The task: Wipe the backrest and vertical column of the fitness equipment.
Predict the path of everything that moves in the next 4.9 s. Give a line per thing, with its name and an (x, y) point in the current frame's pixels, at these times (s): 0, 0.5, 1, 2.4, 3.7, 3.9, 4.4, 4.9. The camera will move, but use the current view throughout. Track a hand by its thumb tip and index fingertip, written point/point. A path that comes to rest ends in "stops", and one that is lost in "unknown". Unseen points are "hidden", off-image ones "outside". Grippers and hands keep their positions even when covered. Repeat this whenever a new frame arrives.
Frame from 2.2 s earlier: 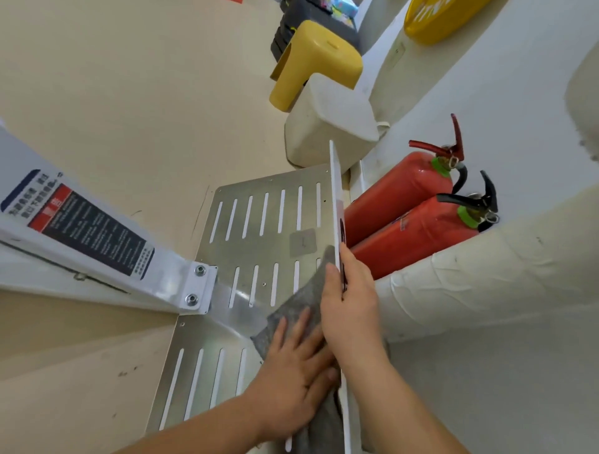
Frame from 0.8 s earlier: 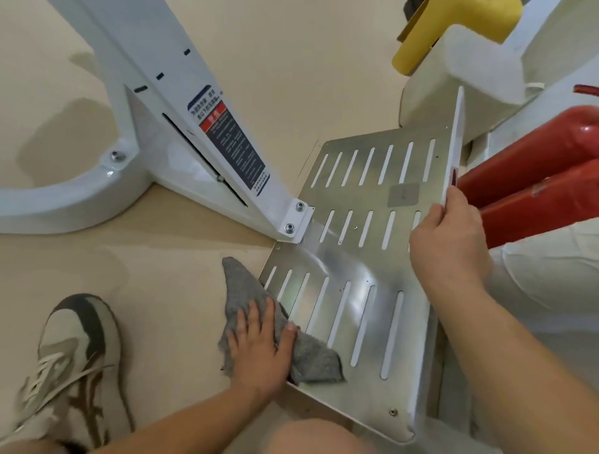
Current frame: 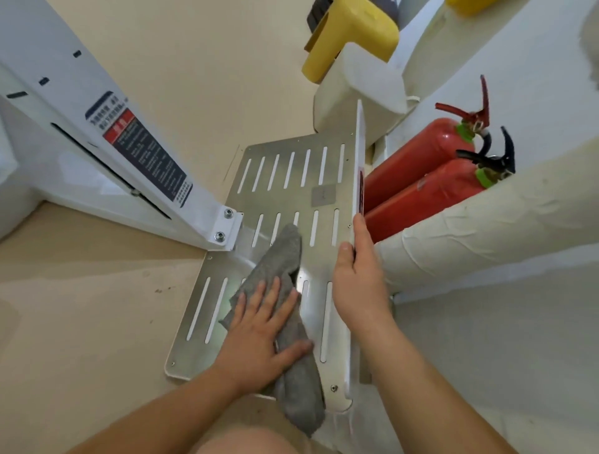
gray cleaning cloth: (284, 323) (268, 292) (309, 260) (356, 154) (357, 129) (356, 155) (352, 215) (357, 291)
left hand: (305, 342)/(290, 288) (278, 286)/(285, 268) (335, 248)/(338, 224) (328, 139)/(317, 129) (337, 157)/(318, 140) (340, 162)/(322, 145) (343, 216)/(333, 186) (329, 274)/(319, 283)
right hand: (348, 241)/(358, 210) (347, 243)/(358, 213) (370, 222)/(356, 211) (344, 117)/(364, 122) (350, 114)/(361, 103) (349, 140)/(367, 124) (341, 204)/(368, 181) (352, 286)/(364, 256)

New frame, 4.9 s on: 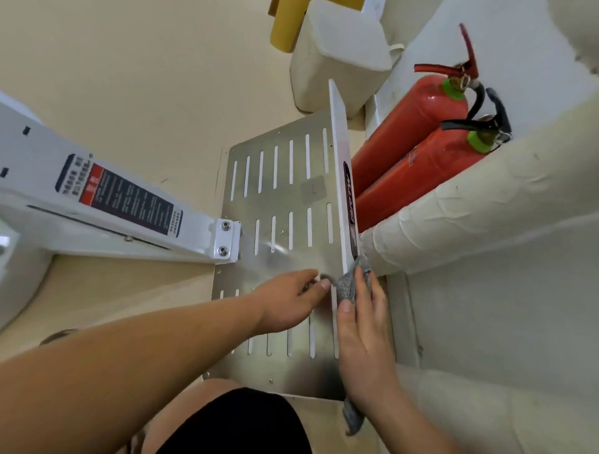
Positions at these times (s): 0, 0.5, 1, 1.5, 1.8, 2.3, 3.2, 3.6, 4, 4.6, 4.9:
gray cleaning cloth: (352, 304) (357, 364) (185, 270) (69, 300) (98, 243) (98, 237) (91, 240) (87, 251) (82, 269) (74, 252) (89, 250)
left hand: (327, 282)/(321, 288) (330, 284)/(321, 286) (185, 231)/(226, 285) (72, 271)/(69, 281) (102, 252)/(95, 239) (97, 232)/(83, 219) (124, 238)/(108, 216) (116, 249)/(99, 224) (94, 275)/(60, 261) (82, 242)/(49, 249) (96, 242)/(61, 252)
right hand: (346, 301)/(355, 265) (355, 369)/(363, 332) (170, 308)/(176, 247) (127, 255)/(139, 220) (140, 249)/(148, 207) (132, 248)/(146, 210) (128, 252)/(138, 210) (132, 253)/(140, 209) (135, 256)/(142, 213) (127, 252)/(141, 211) (133, 237)/(140, 211)

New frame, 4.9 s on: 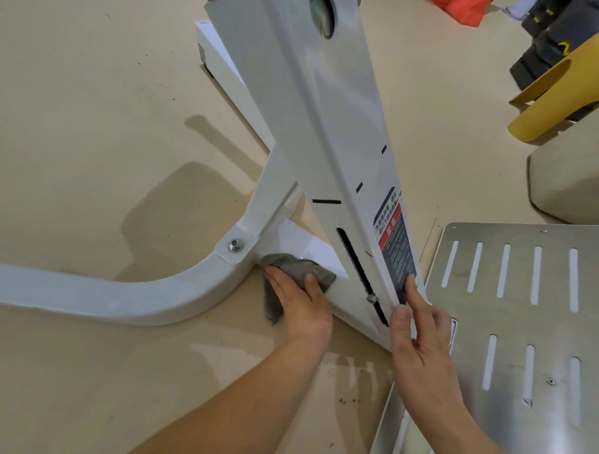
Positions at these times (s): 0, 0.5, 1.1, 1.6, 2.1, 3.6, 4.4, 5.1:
gray cleaning cloth: (293, 277) (312, 288) (371, 332) (308, 277) (326, 285) (231, 233) (272, 180) (273, 177)
left hand: (305, 273)/(268, 266) (318, 284)/(282, 275) (368, 334)/(375, 333) (306, 293)/(289, 270) (332, 296)/(303, 276) (235, 248)/(221, 233) (277, 185)/(242, 157) (244, 160)/(270, 146)
right hand: (402, 308)/(409, 274) (427, 301)/(414, 271) (425, 304)/(412, 275) (425, 307)/(414, 275) (426, 304)/(414, 275) (374, 230)/(381, 193) (349, 163)/(372, 119) (340, 147)/(347, 93)

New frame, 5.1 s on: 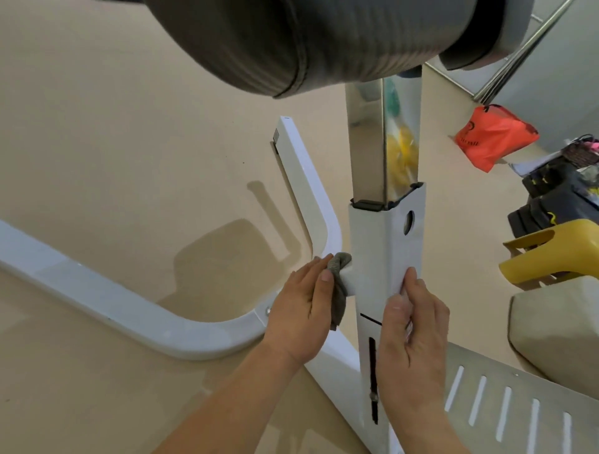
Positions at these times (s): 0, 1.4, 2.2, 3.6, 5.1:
gray cleaning cloth: (337, 286) (345, 292) (249, 323) (268, 364) (156, 322)
left hand: (325, 272)/(337, 259) (338, 243)/(356, 251) (254, 339)/(243, 300) (147, 330)/(190, 262) (96, 282)/(112, 251)
right hand: (401, 302)/(409, 267) (390, 270)/(416, 231) (346, 314)/(389, 272) (269, 342)/(279, 331) (144, 300)/(160, 309)

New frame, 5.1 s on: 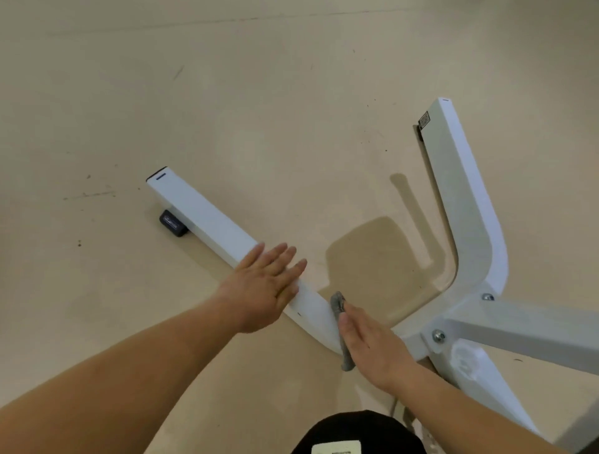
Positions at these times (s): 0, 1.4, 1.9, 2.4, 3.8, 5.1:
gray cleaning cloth: (343, 330) (185, 187) (188, 207) (178, 199) (160, 232) (256, 288)
left hand: (295, 282)/(300, 250) (165, 304)/(108, 266) (161, 305)/(105, 267) stops
right hand: (344, 313)/(334, 311) (157, 202)/(192, 178) (169, 235)/(191, 199) (171, 182)/(178, 188) (172, 235)/(136, 231) (261, 308)/(241, 297)

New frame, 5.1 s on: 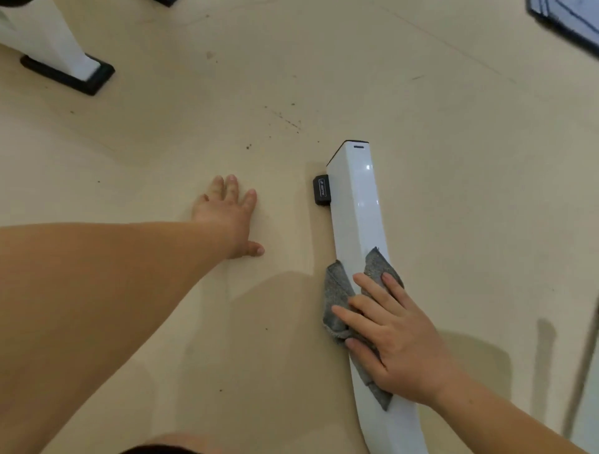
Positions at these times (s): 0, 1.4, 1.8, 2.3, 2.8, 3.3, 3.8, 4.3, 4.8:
gray cleaning cloth: (360, 314) (366, 405) (358, 417) outside (353, 430) (351, 433) (336, 302) (330, 216) (333, 202)
left hand: (264, 244)/(254, 182) (320, 345)/(309, 272) (300, 348)/(310, 275) (329, 396)/(333, 300) (318, 378)/(334, 298) (322, 368)/(337, 299) (286, 276)/(274, 191) (285, 269)/(276, 187) (286, 268)/(275, 186)
right hand: (350, 336)/(338, 307) (369, 442)/(428, 381) (365, 411)/(427, 377) outside (373, 438)/(428, 402) (368, 409)/(426, 376) (346, 268)/(407, 247) (333, 169)/(386, 147) (338, 194)/(371, 201)

